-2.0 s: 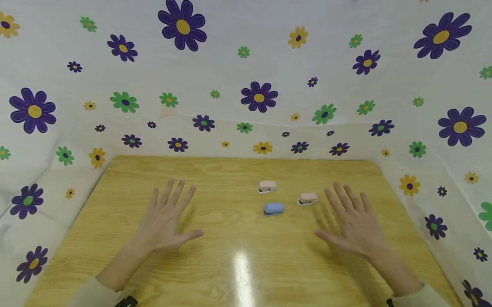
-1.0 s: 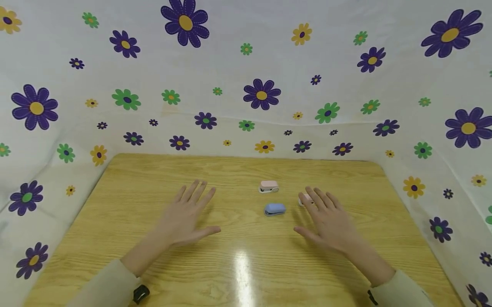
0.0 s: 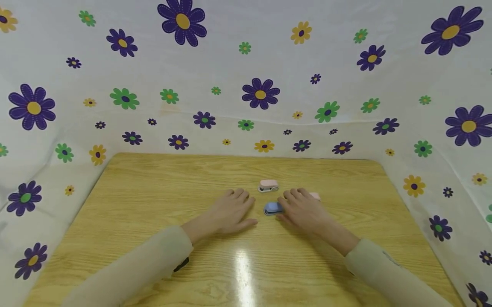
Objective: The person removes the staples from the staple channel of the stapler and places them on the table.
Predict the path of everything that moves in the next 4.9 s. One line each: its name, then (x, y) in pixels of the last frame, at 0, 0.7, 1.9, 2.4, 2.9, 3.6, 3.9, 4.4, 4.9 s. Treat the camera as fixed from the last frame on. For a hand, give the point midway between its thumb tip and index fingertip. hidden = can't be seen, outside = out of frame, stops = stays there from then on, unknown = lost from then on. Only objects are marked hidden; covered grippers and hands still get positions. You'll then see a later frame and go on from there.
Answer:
small blue stapler: (273, 208) (261, 210) (227, 215) (226, 215) (225, 216) (227, 214) (229, 213) (229, 202) (230, 201)
left hand: (256, 209) (255, 211) (226, 218) (226, 219) (226, 218) (227, 218) (226, 218) (221, 211) (221, 210)
right hand: (279, 207) (268, 207) (235, 213) (231, 216) (230, 214) (233, 209) (238, 203) (242, 190) (243, 186)

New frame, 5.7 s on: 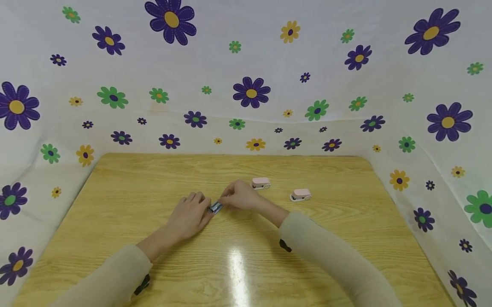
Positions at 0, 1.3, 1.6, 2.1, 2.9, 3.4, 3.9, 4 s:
strip of silver staples: hidden hidden (216, 207) (218, 223) (221, 227) hidden hidden hidden
left hand: (214, 209) (213, 209) (213, 209) (214, 210) (213, 210) (230, 211) (249, 216) (250, 215)
right hand: (222, 200) (218, 203) (220, 202) (224, 218) (232, 213) (254, 195) (264, 184) (264, 183)

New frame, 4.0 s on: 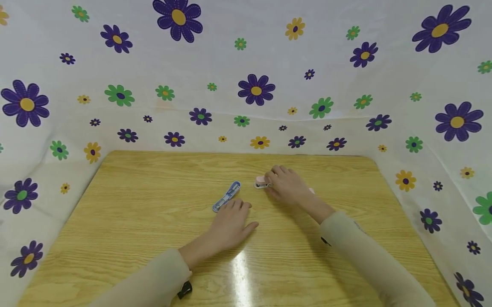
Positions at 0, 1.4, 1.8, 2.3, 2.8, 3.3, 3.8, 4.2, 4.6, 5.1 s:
small pink stapler: (262, 182) (273, 206) (271, 207) (271, 207) (271, 206) (270, 206) (275, 205) (273, 203) (274, 201) (269, 199)
left hand: (254, 213) (265, 209) (267, 211) (268, 210) (269, 209) (270, 208) (267, 210) (271, 209) (269, 207) (263, 206)
right hand: (268, 182) (278, 200) (277, 203) (275, 207) (274, 207) (274, 205) (278, 195) (279, 192) (278, 189) (278, 183)

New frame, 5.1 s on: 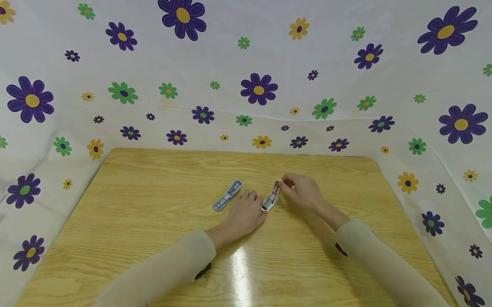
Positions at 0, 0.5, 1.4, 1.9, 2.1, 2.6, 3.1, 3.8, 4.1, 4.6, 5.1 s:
strip of silver staples: hidden hidden hidden hidden hidden hidden (264, 202) (271, 222) (265, 235) (266, 235) hidden
left hand: (264, 206) (262, 205) (261, 205) (262, 205) (261, 205) (261, 205) (261, 205) (262, 205) (262, 204) (262, 206) (286, 209)
right hand: (279, 183) (279, 180) (284, 178) (271, 193) (267, 194) (267, 198) (267, 199) (274, 216) (269, 229) (275, 221) (304, 200)

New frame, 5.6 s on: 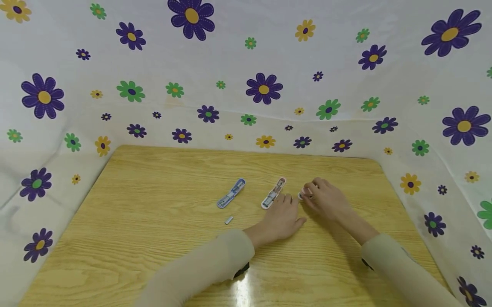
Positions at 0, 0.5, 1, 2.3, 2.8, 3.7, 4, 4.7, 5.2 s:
small pink stapler: (304, 195) (306, 201) (310, 213) (310, 212) (309, 212) (311, 212) (314, 209) (317, 206) (317, 206)
left hand: (299, 210) (298, 212) (308, 213) stops
right hand: (305, 193) (307, 199) (311, 212) (310, 211) (311, 211) (314, 207) (320, 199) (328, 191) (327, 190)

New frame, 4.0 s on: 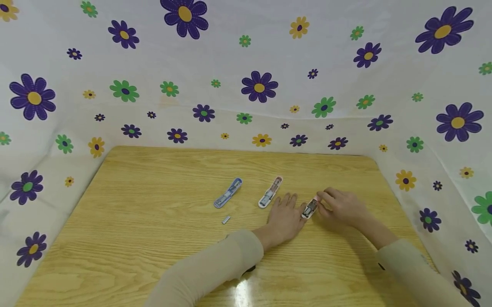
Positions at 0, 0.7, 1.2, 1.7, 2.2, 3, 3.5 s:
strip of silver staples: hidden hidden hidden hidden hidden (313, 207) (317, 231)
right hand: (317, 198) (324, 189) (323, 188) (313, 204) (310, 207) (314, 207) (318, 227)

